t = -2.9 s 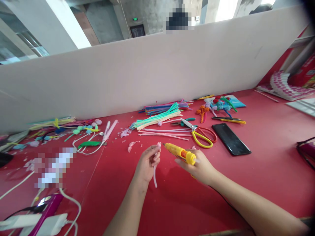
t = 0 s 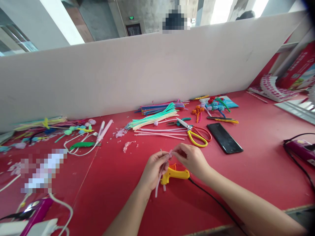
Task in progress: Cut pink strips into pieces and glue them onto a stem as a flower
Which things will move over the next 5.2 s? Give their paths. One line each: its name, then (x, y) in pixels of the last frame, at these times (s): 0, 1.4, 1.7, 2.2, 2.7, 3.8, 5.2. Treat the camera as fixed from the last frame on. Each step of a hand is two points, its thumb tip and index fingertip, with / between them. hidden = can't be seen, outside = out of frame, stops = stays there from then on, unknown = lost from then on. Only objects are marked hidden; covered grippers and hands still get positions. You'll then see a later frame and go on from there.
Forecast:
yellow hot glue gun: (171, 174) (171, 174) (171, 174) (167, 170) (182, 152) (181, 151) (180, 152)
pink pipe cleaner flower stem: (160, 174) (162, 169) (158, 169) (153, 166) stops
left hand: (169, 155)/(171, 158) (172, 157)/(174, 159) (167, 155)/(170, 156) (155, 147)/(157, 149) (153, 148)/(154, 150) (155, 149)/(157, 152) (155, 148)/(157, 151)
right hand: (174, 153)/(175, 154) (177, 156)/(176, 156) (177, 155)/(176, 154) (177, 175)/(173, 168) (179, 156)/(180, 160) (177, 155)/(185, 163) (175, 156)/(184, 162)

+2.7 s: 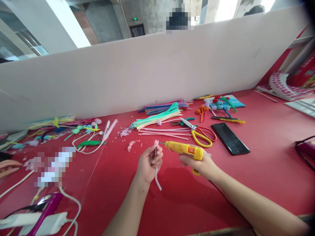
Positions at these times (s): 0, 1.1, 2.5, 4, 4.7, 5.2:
yellow hot glue gun: (186, 151) (184, 151) (183, 151) (173, 174) stops
pink pipe cleaner flower stem: (156, 165) (158, 167) (158, 166) (161, 169) (163, 167) (165, 167)
left hand: (157, 147)/(158, 150) (159, 149)/(161, 151) (159, 147)/(161, 151) (168, 150)/(174, 155) (172, 153)/(175, 159) (174, 155)/(177, 161)
right hand: (183, 156)/(183, 160) (180, 155)/(189, 163) (179, 155)/(188, 162) (185, 146)/(184, 148) (180, 150)/(179, 152) (181, 152)/(179, 154)

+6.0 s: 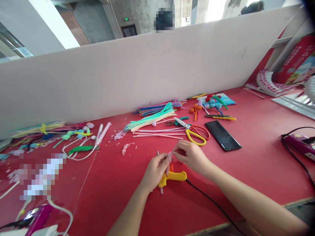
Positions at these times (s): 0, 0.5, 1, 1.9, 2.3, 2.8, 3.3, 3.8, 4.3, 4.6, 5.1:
pink pipe cleaner flower stem: (163, 167) (162, 167) (160, 179) (162, 169) (163, 169) (162, 169) (162, 167) (162, 167) (163, 164) (167, 163) (169, 170)
left hand: (171, 157)/(173, 165) (169, 157)/(171, 162) (158, 165)/(163, 173) (166, 162)/(169, 164) (167, 163)/(170, 165) (163, 161)/(169, 162) (164, 159)/(169, 164) (164, 160)/(168, 165) (165, 159)/(169, 161) (167, 162)/(171, 159) (166, 169)/(170, 164)
right hand: (175, 153)/(176, 156) (175, 154)/(174, 156) (174, 168)/(168, 161) (175, 165)/(171, 162) (175, 164)/(170, 162) (173, 162)/(171, 161) (173, 161)/(169, 160) (174, 160)/(170, 160) (175, 158)/(172, 154) (168, 162)/(164, 159) (170, 169)/(166, 169)

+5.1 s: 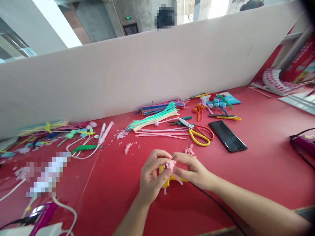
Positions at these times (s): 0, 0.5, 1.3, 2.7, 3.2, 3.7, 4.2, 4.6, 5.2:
pink pipe cleaner flower stem: (173, 171) (173, 172) (173, 173) (173, 166) (175, 183) (176, 184) (176, 185) (176, 185) (170, 172)
left hand: (170, 170)/(174, 165) (172, 171)/(174, 166) (173, 167)/(176, 175) (173, 167)/(176, 174) (173, 163)/(177, 168) (176, 164)/(179, 172) (176, 165)/(179, 172) (176, 166)/(178, 175) (164, 154)/(169, 154)
right hand: (174, 170)/(170, 170) (174, 173)/(170, 174) (181, 164)/(180, 166) (180, 166)/(180, 166) (181, 162)/(180, 162) (179, 163)/(174, 157) (180, 163)/(174, 157) (180, 164)/(174, 159) (175, 160)/(176, 164)

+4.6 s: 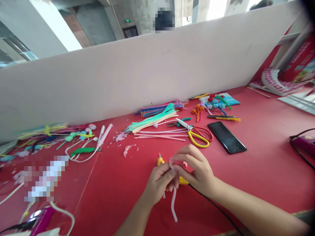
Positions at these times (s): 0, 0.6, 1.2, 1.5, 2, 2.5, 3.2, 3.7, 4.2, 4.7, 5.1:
yellow hot glue gun: (180, 180) (180, 180) (180, 180) (180, 180) (165, 203) (190, 175) (201, 159) (192, 185) (191, 177) (191, 174) (195, 178)
pink pipe cleaner flower stem: (175, 189) (168, 175) (155, 156) (150, 161) (149, 166) (157, 177) (168, 177) (169, 176) (170, 178) (172, 175) (168, 172)
left hand: (174, 169)/(177, 178) (163, 157)/(167, 156) (150, 149)/(154, 144) (140, 149)/(144, 143) (152, 151)/(157, 148) (162, 158)/(163, 158) (166, 160)/(168, 160) (166, 161)/(167, 162) (165, 163)/(169, 163) (168, 158)/(170, 160) (164, 156)/(168, 156)
right hand: (178, 167)/(172, 162) (173, 162)/(174, 166) (167, 166)/(163, 159) (177, 170)/(170, 161) (174, 181)/(170, 176) (182, 156)/(182, 155) (192, 143)/(190, 146) (189, 161)/(186, 165) (195, 169)/(191, 169) (188, 165)/(188, 166) (189, 169)/(186, 165)

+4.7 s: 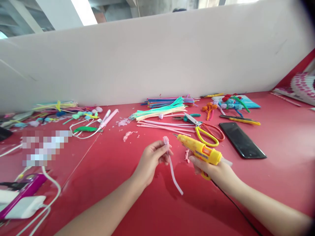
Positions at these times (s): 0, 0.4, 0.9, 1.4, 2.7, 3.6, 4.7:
yellow hot glue gun: (201, 151) (199, 154) (200, 158) (200, 157) (199, 157) (201, 145) (182, 148)
pink pipe cleaner flower stem: (171, 166) (167, 162) (171, 167) (172, 168) (173, 168) (180, 187) (183, 197)
left hand: (169, 146)/(171, 150) (165, 144)/(169, 146) (167, 147)/(171, 150) (168, 148)/(172, 150) (168, 148)/(172, 151) (182, 160)/(188, 166) (190, 175)/(195, 176)
right hand: (191, 158)/(191, 160) (192, 163)/(188, 159) (193, 165)/(189, 165) (194, 165)/(194, 169) (193, 164)/(189, 163) (198, 149)/(190, 154) (202, 144)/(203, 160)

